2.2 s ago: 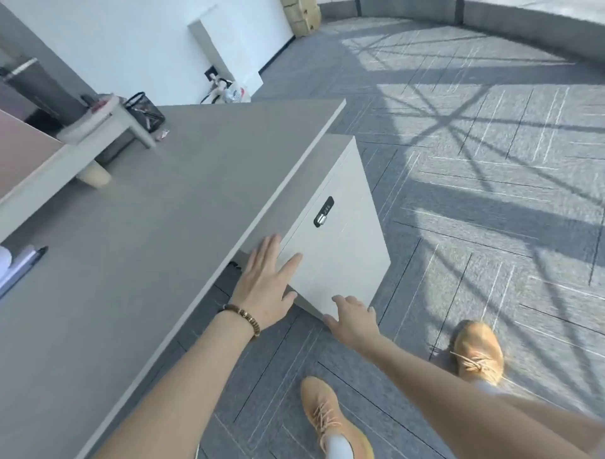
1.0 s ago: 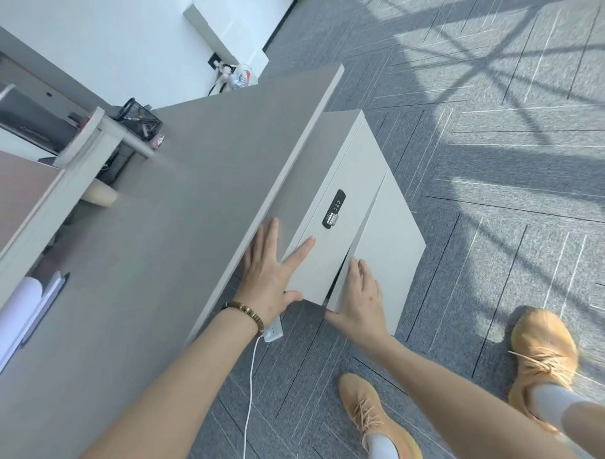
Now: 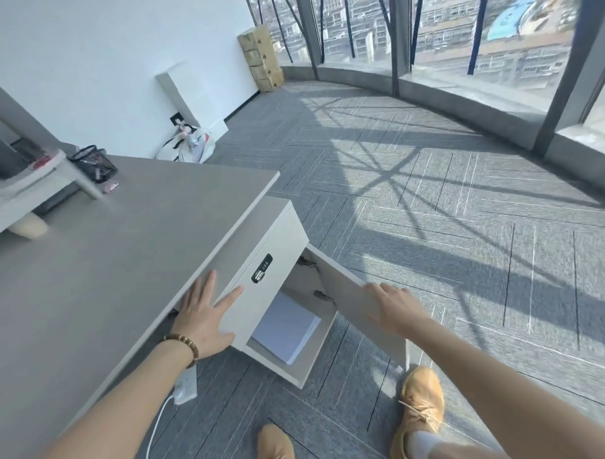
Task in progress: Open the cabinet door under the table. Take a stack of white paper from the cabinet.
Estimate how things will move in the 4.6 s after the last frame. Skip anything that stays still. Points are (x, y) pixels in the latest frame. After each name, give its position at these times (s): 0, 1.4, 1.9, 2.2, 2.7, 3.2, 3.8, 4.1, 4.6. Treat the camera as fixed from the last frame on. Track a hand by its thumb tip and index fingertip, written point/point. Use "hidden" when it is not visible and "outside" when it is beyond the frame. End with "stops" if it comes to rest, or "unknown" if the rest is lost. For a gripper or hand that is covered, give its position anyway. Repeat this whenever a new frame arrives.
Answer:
light gray cabinet door: (359, 308) (342, 270) stops
stack of white paper: (282, 325) (282, 325) (282, 325) (282, 325) (288, 316) (293, 316) (311, 331) (313, 332) (329, 337)
left hand: (231, 332)/(239, 282) (297, 341)/(287, 317) (296, 348)/(282, 337) (304, 352)/(285, 345) (300, 343)/(277, 345) (313, 343)/(290, 350) (314, 356)/(298, 367) (312, 357)/(308, 363) (324, 363)/(320, 368)
right hand: (364, 311)/(367, 287) (322, 308)/(321, 290) (313, 327)/(317, 315) (316, 331)/(320, 320) (310, 327)/(311, 312) (320, 335)/(323, 315) (328, 330)/(336, 329) (329, 335)/(339, 333) (345, 336)/(357, 332)

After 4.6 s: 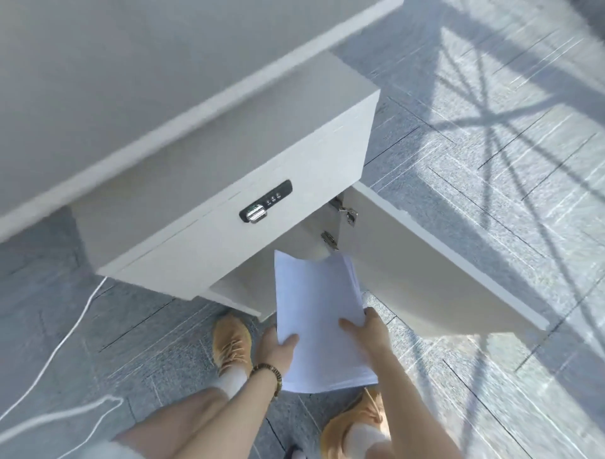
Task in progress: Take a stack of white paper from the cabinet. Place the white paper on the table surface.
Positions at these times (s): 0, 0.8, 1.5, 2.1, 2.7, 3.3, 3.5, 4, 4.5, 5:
stack of white paper: (320, 322) hidden hidden hidden hidden hidden hidden hidden hidden outside

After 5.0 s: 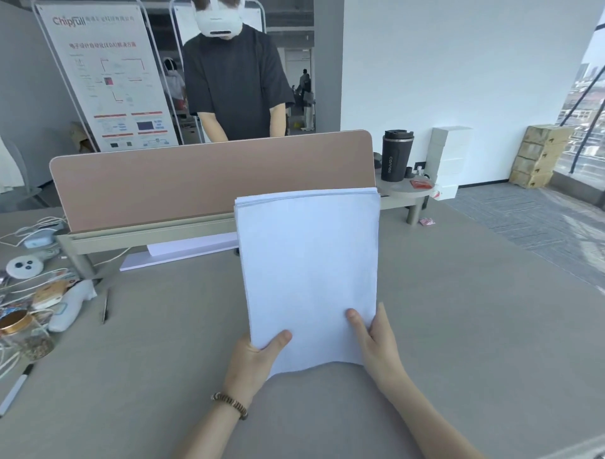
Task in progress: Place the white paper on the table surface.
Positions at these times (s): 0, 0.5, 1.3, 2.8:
stack of white paper: (310, 279) (376, 294) (444, 270) (477, 248)
left hand: (291, 334)/(289, 328) (362, 313)/(362, 322) (429, 281)/(422, 282) (472, 262)/(441, 269)
right hand: (350, 311)/(351, 308) (435, 307)/(421, 302) (486, 273)/(479, 263) (502, 237)/(502, 227)

